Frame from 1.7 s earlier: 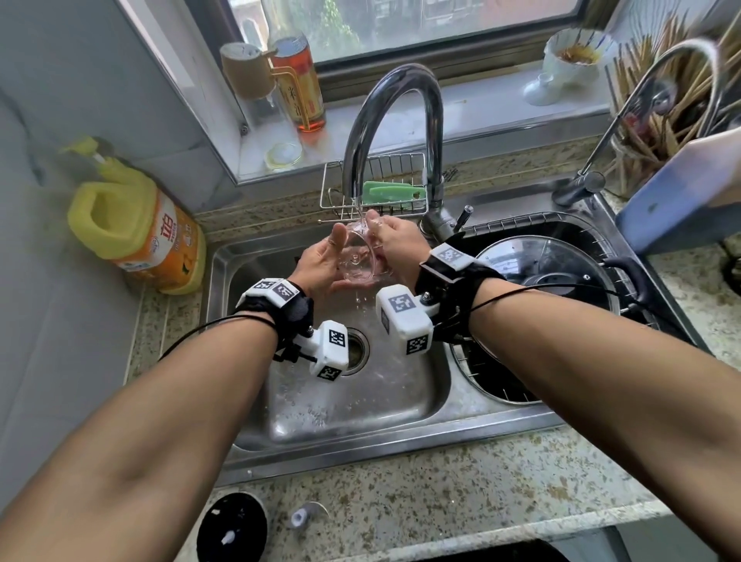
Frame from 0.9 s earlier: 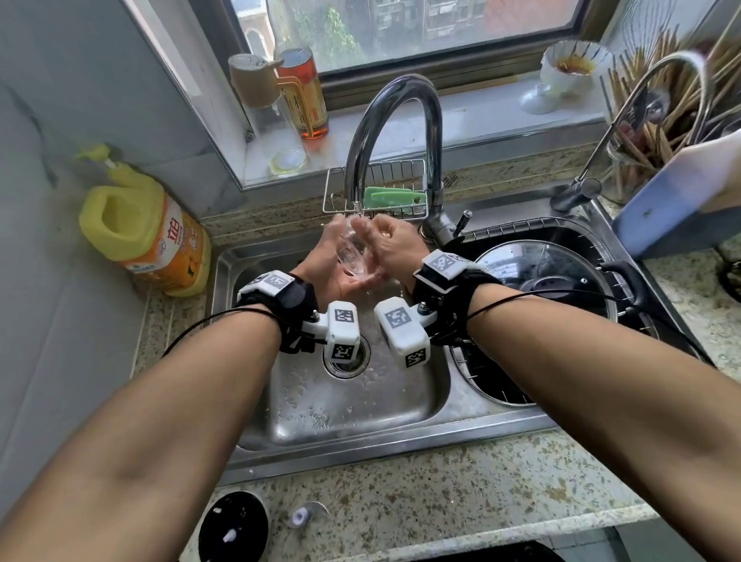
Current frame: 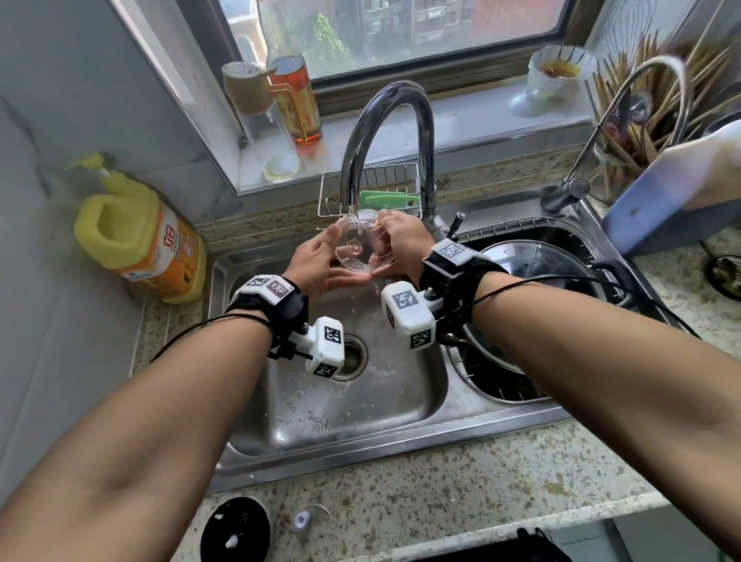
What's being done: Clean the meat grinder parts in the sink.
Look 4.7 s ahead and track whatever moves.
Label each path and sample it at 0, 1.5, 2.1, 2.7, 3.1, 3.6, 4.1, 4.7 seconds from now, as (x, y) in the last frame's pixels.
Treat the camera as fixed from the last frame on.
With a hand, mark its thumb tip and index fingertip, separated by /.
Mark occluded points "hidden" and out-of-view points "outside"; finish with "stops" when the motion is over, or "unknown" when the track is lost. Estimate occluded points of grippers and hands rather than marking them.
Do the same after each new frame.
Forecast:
clear plastic grinder bowl: (362, 241) (360, 257) (351, 259) (363, 260) (359, 255) (367, 251) (367, 252) (379, 248)
left hand: (338, 226)/(351, 229) (360, 257)/(350, 240) (345, 270)/(348, 234) (342, 243)/(358, 241) (342, 254)/(348, 251) (370, 269)/(354, 232) (350, 243)/(346, 242) (355, 261)/(361, 254)
right hand: (382, 213)/(374, 231) (368, 279)/(359, 276) (366, 283)/(361, 271) (364, 289)/(347, 281) (371, 277)/(366, 273) (399, 276)/(387, 262) (403, 282)/(386, 260) (447, 275)/(464, 220)

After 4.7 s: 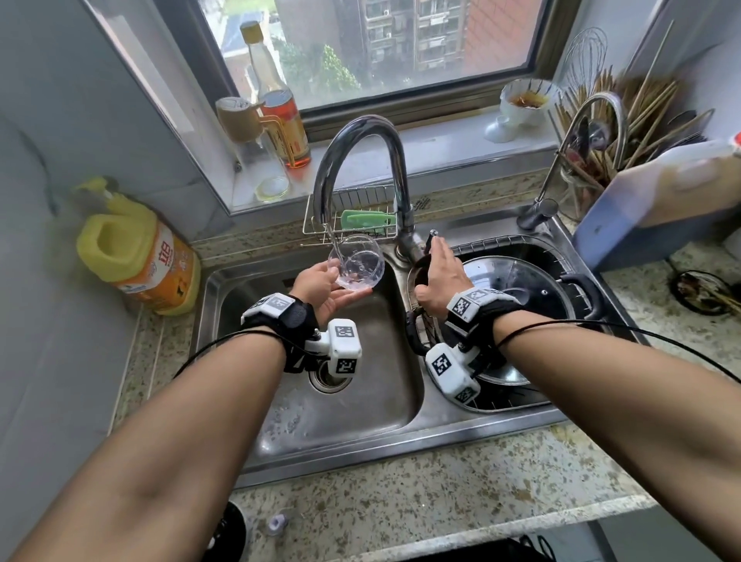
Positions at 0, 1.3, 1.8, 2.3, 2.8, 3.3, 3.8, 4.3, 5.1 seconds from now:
clear plastic grinder bowl: (357, 263) (307, 296) (317, 349) (333, 455) (340, 517) stops
grinder blade with white hub: (277, 524) (277, 524) (277, 524) (277, 524) (282, 517) (287, 509) (291, 362) (327, 273) (349, 257)
left hand: (335, 275)/(342, 268) (300, 320)/(302, 272) (298, 340)/(298, 316) (296, 416)/(307, 425) (297, 521)/(298, 479) (287, 520)/(282, 506) (285, 356)/(289, 349) (332, 274)/(325, 272) (352, 258)/(343, 251)
right hand: (421, 289)/(438, 237) (338, 313)/(339, 269) (341, 331)/(342, 322) (349, 427)/(357, 436) (343, 476)/(352, 472) (317, 450)/(339, 453) (313, 361)/(315, 357) (376, 269)/(385, 258) (427, 230)/(429, 239)

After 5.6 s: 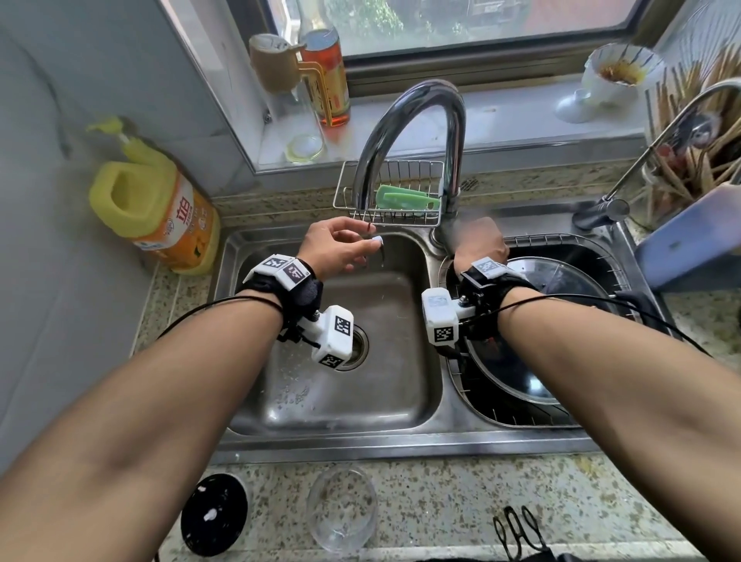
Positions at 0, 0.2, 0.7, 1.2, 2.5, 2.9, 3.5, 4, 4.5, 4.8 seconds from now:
left hand: (380, 242)/(374, 232) (379, 243)/(373, 234) (382, 245)/(375, 236) (378, 252)/(373, 245) (374, 247)/(373, 250) (368, 227)/(372, 244) (383, 250)/(377, 243) (376, 251)/(373, 242) (375, 249)/(372, 243) (388, 236)/(368, 239)
right hand: (473, 225)/(472, 234) (472, 225)/(470, 234) (473, 226)/(472, 235) (459, 242)/(482, 245) (366, 255)/(379, 262) (374, 252)/(386, 259) (387, 244)/(381, 259) (377, 236)/(373, 254) (392, 252)/(386, 250) (436, 250)/(440, 245)

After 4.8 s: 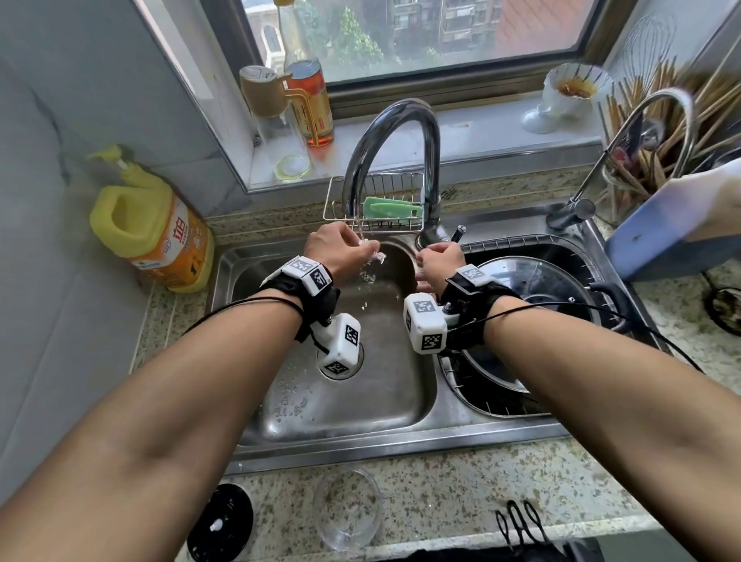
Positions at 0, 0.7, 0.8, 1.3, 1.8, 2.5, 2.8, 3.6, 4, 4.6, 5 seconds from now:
grinder blade with white hub: (373, 251) (361, 250) (359, 252) (345, 280) (322, 303) (306, 311) (315, 314) (339, 408) (337, 435) (335, 473) (337, 482)
left hand: (375, 242)/(358, 247) (367, 252)/(359, 246) (364, 258)/(356, 250) (348, 289)/(341, 285) (313, 333)/(313, 315) (292, 340)/(292, 316) (306, 330)/(304, 324) (345, 431)/(337, 381) (344, 464)/(353, 401) (317, 465)/(321, 454) (322, 484)/(325, 466)
right hand: (421, 254)/(425, 249) (414, 266)/(459, 229) (416, 268)/(459, 229) (345, 290)/(352, 287) (311, 315)/(326, 315) (299, 315)/(312, 317) (307, 319)/(315, 319) (347, 415)/(340, 404) (329, 455)/(345, 457) (335, 509)/(338, 498) (336, 513)/(339, 500)

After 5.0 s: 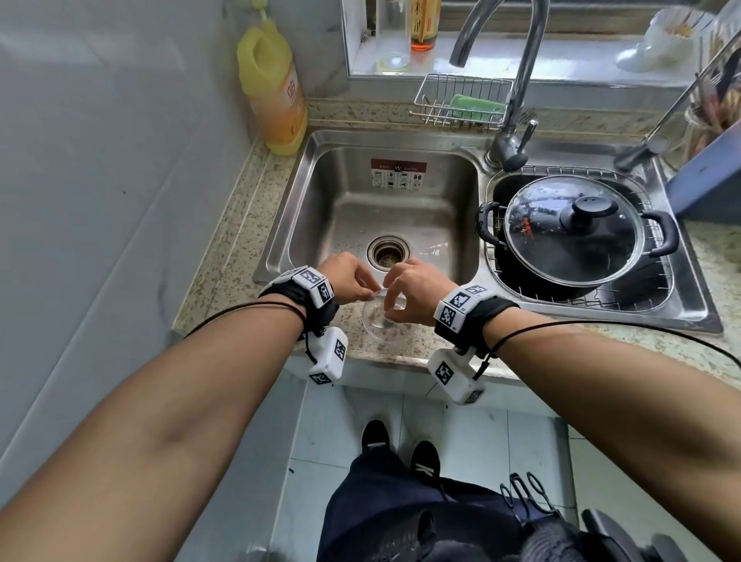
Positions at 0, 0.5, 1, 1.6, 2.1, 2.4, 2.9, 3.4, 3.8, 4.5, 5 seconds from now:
grinder blade with white hub: (383, 304) (389, 320) stops
round black grinder lid: hidden hidden (296, 310) (338, 242) (413, 190) (436, 169) (446, 153) (452, 157) (450, 153) stops
left hand: (373, 298)/(376, 289) (357, 276)/(365, 273) (315, 326)/(302, 271) (339, 266)/(341, 194) (408, 152)/(410, 168) (423, 148)/(427, 152) (436, 129)/(440, 132) (442, 133)/(444, 138) (438, 132)/(441, 138) stops
right hand: (383, 314)/(385, 309) (371, 293)/(383, 300) (320, 281)/(322, 283) (342, 224)/(352, 216) (435, 176)/(430, 168) (495, 145)/(499, 144) (511, 127)/(518, 131) (527, 129)/(519, 135) stops

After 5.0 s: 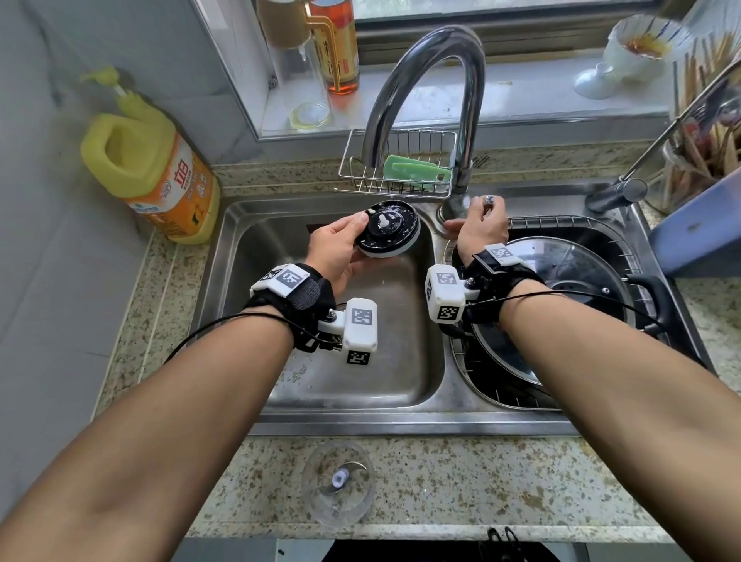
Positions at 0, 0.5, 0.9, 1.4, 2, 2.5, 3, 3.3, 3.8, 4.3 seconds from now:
round black grinder lid: (387, 228) (388, 232) (383, 246) (386, 253) (386, 248) (384, 235) (377, 233) (379, 238) (371, 234) (373, 246)
left hand: (366, 222)/(376, 222) (368, 226)/(376, 223) (361, 253)/(371, 235) (369, 257)/(382, 242) (367, 249)/(370, 231) (362, 229)/(362, 218) (360, 238)/(358, 231) (358, 246)/(362, 238) (356, 244)/(364, 239) (366, 253)/(376, 244)
right hand: (479, 198)/(473, 208) (481, 200)/(475, 207) (444, 221)/(447, 217) (399, 249)/(379, 232) (398, 262)/(373, 236) (406, 260)/(374, 221) (416, 258)/(395, 234) (412, 249)/(393, 223) (378, 253)/(374, 218) (372, 256)/(365, 229)

